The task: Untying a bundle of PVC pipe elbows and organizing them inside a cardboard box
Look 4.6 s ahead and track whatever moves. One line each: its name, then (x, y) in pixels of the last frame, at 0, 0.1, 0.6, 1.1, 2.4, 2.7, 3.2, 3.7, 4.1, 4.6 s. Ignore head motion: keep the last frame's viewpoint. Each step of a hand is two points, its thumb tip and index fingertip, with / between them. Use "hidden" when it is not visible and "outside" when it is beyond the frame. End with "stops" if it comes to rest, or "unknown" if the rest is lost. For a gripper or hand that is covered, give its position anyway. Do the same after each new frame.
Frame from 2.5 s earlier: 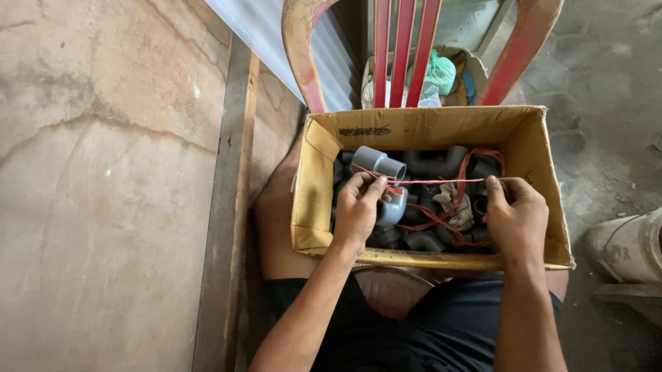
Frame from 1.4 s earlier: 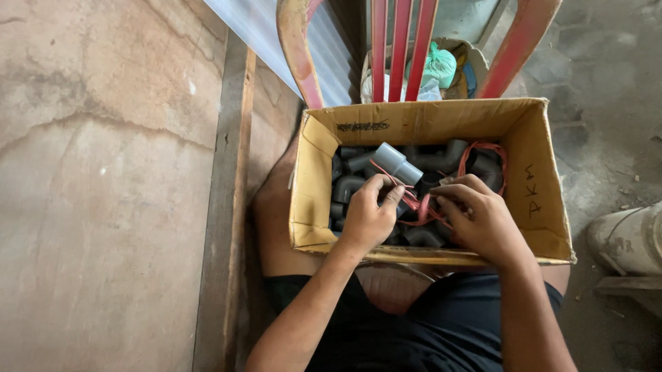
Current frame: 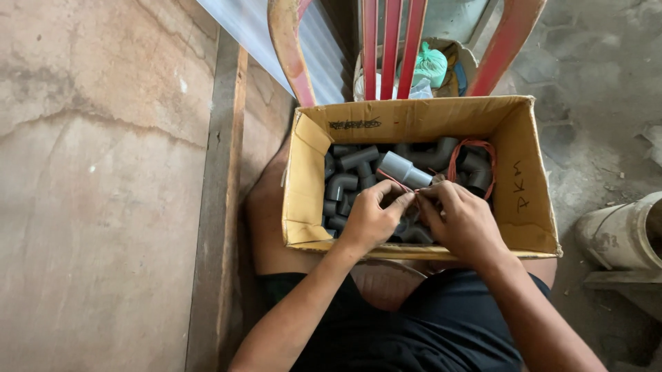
bundle of light gray PVC fittings tied with red string: (407, 180) (402, 178) (407, 179) (415, 185) (413, 190) (423, 205) (429, 204) (431, 198) (430, 199) (405, 188)
left hand: (412, 192)/(413, 196) (407, 189)/(409, 191) (411, 193)/(411, 193) (409, 200)/(406, 199) (410, 203)/(408, 202) (420, 222)/(419, 220) (425, 223)/(424, 221) (427, 217)/(428, 216) (428, 211)/(422, 209) (404, 195)/(401, 195)
right hand: (420, 200)/(429, 194) (413, 205)/(420, 194) (419, 194)/(421, 187) (511, 167)/(516, 169) (466, 171)/(481, 172) (428, 191)/(437, 182) (454, 174)/(462, 175) (475, 169)/(484, 169) (455, 176)/(459, 171) (415, 207)/(416, 187)

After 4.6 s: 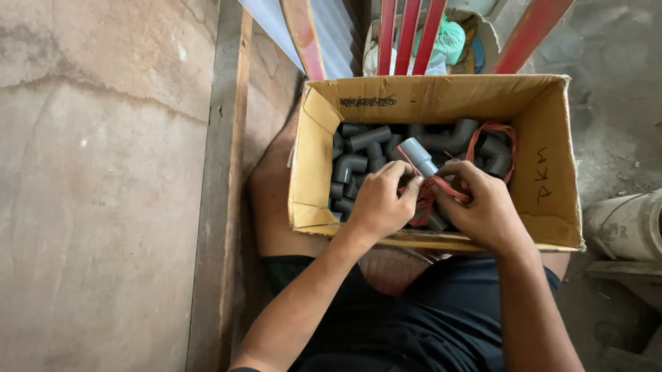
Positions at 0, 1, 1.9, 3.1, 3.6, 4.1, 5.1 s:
left hand: (420, 180)/(416, 179) (415, 187)/(415, 187) (422, 179)/(421, 180) (408, 174)/(404, 175) (411, 182)/(407, 180) (409, 185)/(405, 184) (406, 183)/(402, 180)
right hand: (432, 193)/(435, 172) (437, 203)/(429, 180) (430, 196)/(448, 182) (450, 179)/(459, 154) (444, 182)/(438, 150) (441, 177)/(439, 174) (450, 175)/(446, 173)

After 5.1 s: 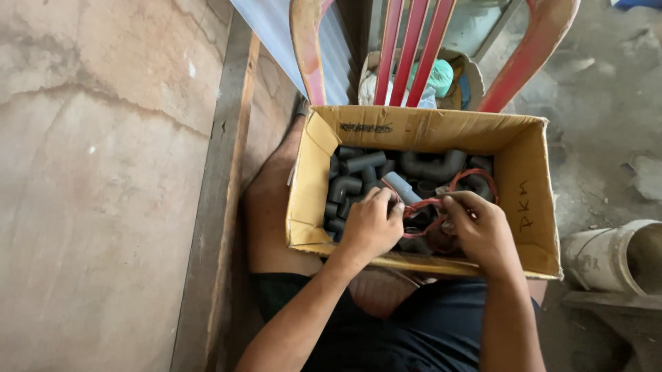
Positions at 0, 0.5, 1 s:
left hand: (401, 207)/(396, 204) (402, 206)/(398, 204) (403, 189)/(400, 197)
right hand: (441, 201)/(437, 199) (447, 205)/(446, 201) (427, 172)/(434, 172)

